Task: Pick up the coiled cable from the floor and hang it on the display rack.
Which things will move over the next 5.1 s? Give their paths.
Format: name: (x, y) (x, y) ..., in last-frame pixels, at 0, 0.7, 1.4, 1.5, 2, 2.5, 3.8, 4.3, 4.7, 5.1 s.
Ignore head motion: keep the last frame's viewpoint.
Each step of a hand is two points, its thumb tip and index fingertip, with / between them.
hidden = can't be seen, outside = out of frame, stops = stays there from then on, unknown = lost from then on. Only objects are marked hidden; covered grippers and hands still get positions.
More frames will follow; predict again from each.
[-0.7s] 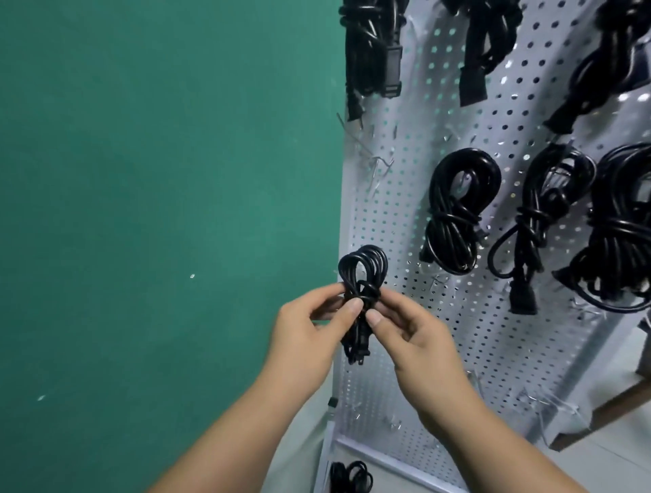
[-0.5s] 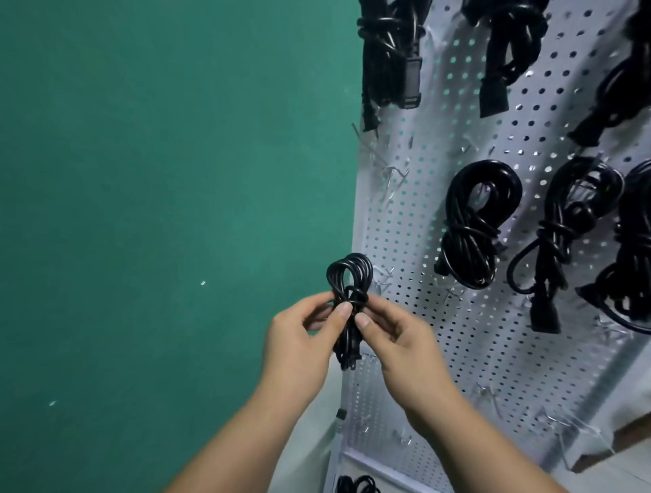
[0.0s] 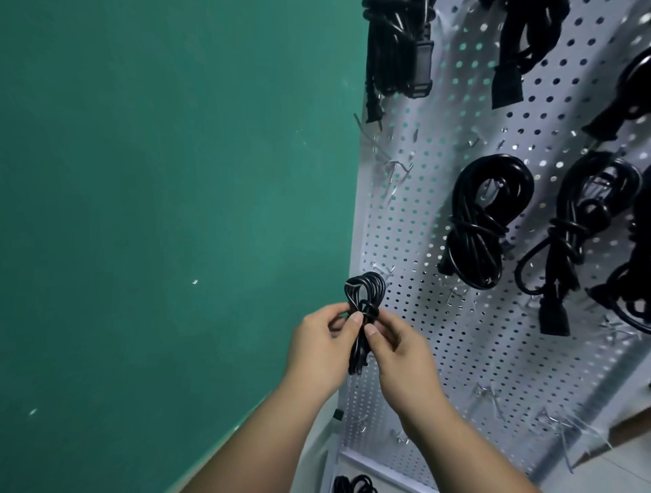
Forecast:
figure-eight coiled black cable: (361, 486) (361, 486) (361, 486) (361, 486) (347, 486) outside (449, 336) (442, 329) (447, 328) (443, 335)
left hand: (357, 314)/(362, 307) (351, 339)/(335, 316) outside outside outside outside (423, 341)/(430, 318) (428, 334)/(430, 318) (435, 333)/(433, 318) (433, 341)/(434, 327)
right hand: (371, 328)/(365, 308) (393, 353)/(394, 327) outside outside outside outside (450, 338)/(456, 309) (446, 333)/(453, 310) (450, 334)/(454, 319) (450, 336)/(452, 324)

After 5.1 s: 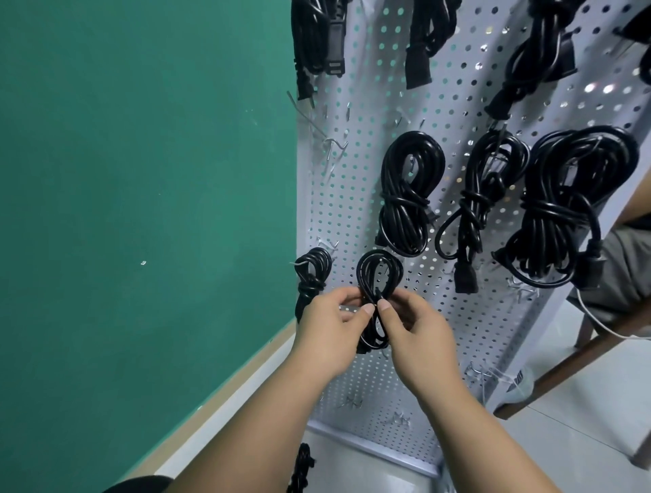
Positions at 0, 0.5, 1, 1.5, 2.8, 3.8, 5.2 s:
coiled black cable with blocky plug: (301, 469) (301, 469) (301, 469) (301, 469) (330, 464) (401, 418) (429, 308)
left hand: (368, 306)/(370, 293) (365, 327)/(360, 305) (300, 474)/(298, 461) outside (326, 468)/(323, 445) (404, 430)/(396, 403) (417, 300)/(419, 292)
right hand: (382, 300)/(385, 290) (392, 323)/(397, 298) (337, 472)/(340, 453) (306, 489)/(318, 482) (333, 447)/(324, 465) (400, 401)/(395, 391) (431, 308)/(432, 303)

